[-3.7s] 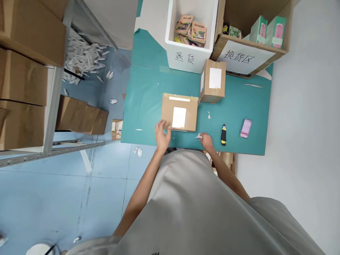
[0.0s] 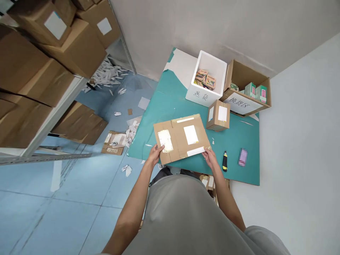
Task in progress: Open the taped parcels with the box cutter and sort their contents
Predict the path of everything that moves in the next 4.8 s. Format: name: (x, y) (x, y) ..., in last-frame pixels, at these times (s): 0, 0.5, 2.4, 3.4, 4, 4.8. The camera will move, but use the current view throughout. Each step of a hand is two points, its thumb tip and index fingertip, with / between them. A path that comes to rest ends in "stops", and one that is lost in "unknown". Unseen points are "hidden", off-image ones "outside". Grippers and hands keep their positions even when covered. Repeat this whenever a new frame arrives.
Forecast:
empty cardboard box with white labels: (182, 138) (196, 163) outside hidden hidden hidden
small taped cardboard parcel: (218, 115) (218, 115) (218, 115) (218, 115) (218, 115) (195, 128)
left hand: (166, 144)/(162, 144) (179, 155)/(177, 152) outside (192, 178)/(192, 171) (189, 148)/(187, 144) (186, 141)/(178, 137)
right hand: (204, 147)/(205, 147) (213, 184)/(212, 181) outside (200, 191)/(199, 188) (209, 132)/(219, 130) (201, 145)/(207, 128)

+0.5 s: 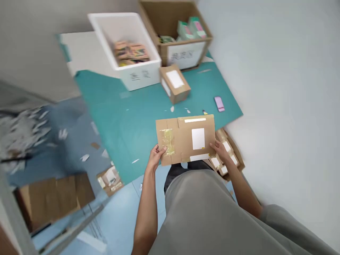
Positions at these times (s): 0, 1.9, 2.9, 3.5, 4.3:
empty cardboard box with white labels: (186, 140) (233, 249) hidden hidden hidden
small taped cardboard parcel: (174, 84) (174, 84) (174, 84) (174, 84) (164, 111)
left hand: (167, 147)/(164, 145) (221, 213)/(219, 206) (191, 153)/(188, 148) (169, 134)/(166, 131) (163, 130)/(155, 132)
right hand: (209, 143)/(208, 141) (207, 234)/(207, 237) (205, 155)/(204, 153) (176, 105)/(184, 97) (179, 122)/(173, 103)

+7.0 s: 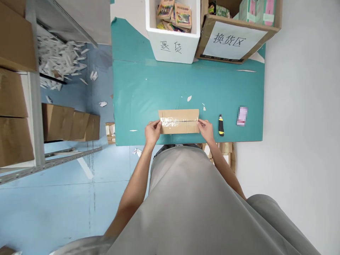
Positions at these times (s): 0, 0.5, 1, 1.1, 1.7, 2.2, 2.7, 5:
small taped cardboard parcel: (179, 121) (179, 123) (180, 121) (180, 121) (179, 122) (179, 122) (179, 126) (200, 120)
left hand: (161, 121)/(162, 121) (161, 132)/(159, 126) (163, 128)/(164, 124) (163, 125)/(164, 122) (164, 133)/(164, 132) (161, 122)/(160, 124) (161, 122)/(161, 125) (202, 135)/(201, 125)
right hand: (196, 121)/(195, 119) (196, 131)/(195, 125) (194, 128)/(193, 126) (196, 125)/(194, 126) (196, 131)/(194, 131) (197, 122)/(197, 123) (196, 123)/(195, 126) unknown

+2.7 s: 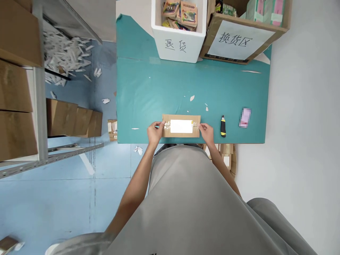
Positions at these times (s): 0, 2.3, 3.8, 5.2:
small taped cardboard parcel: (181, 126) (201, 121) (184, 116) (185, 120)
left hand: (163, 121)/(162, 124) (204, 135)/(203, 126) (172, 120)/(169, 123) (173, 121)/(170, 115)

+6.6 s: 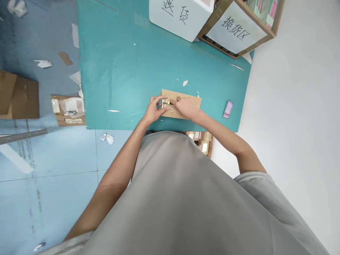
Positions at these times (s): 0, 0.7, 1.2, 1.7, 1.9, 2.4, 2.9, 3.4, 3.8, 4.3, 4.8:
small taped cardboard parcel: (180, 105) (178, 107) (169, 107) (185, 108) (186, 106) (188, 106) (188, 106) (188, 106) (189, 107) (188, 104) (188, 104)
yellow and black box cutter: (172, 102) (208, 112) (198, 115) (207, 107) (205, 107) (186, 114) (182, 112) (183, 121) (196, 123) (209, 111) (207, 112)
left hand: (169, 109)/(166, 98) (167, 107)/(161, 99) (149, 101)/(140, 95) (170, 108)/(166, 101) (167, 99)/(166, 94) (178, 99)/(175, 95) (178, 98)/(175, 95) (178, 98)/(174, 94) (181, 102)/(172, 93) (202, 110)/(203, 101) (204, 110)/(204, 101)
right hand: (174, 105)/(171, 101) (208, 115)/(203, 113) (188, 111)/(189, 116) (201, 108)/(201, 112) (201, 108)/(201, 108) (184, 115)/(183, 108) (180, 113)/(181, 106) (183, 125)/(182, 118) (194, 126)/(192, 116) (207, 113)/(205, 104) (205, 116)/(205, 108)

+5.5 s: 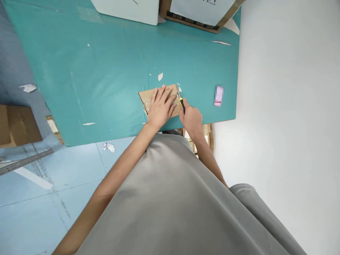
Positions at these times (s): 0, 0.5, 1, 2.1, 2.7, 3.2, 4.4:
small taped cardboard parcel: (160, 101) (159, 102) (135, 111) (161, 109) (161, 109) (158, 110) (165, 111)
yellow and black box cutter: (182, 104) (189, 116) hidden (150, 113) (151, 111) (188, 107) (186, 102)
left hand: (181, 106)/(180, 93) (173, 106)/(175, 95) (119, 122)/(114, 108) (144, 117)/(141, 106) (142, 118)/(138, 107) (142, 114)/(135, 106) (150, 111)/(149, 105)
right hand: (181, 107)/(184, 97) (188, 117)/(189, 112) unknown

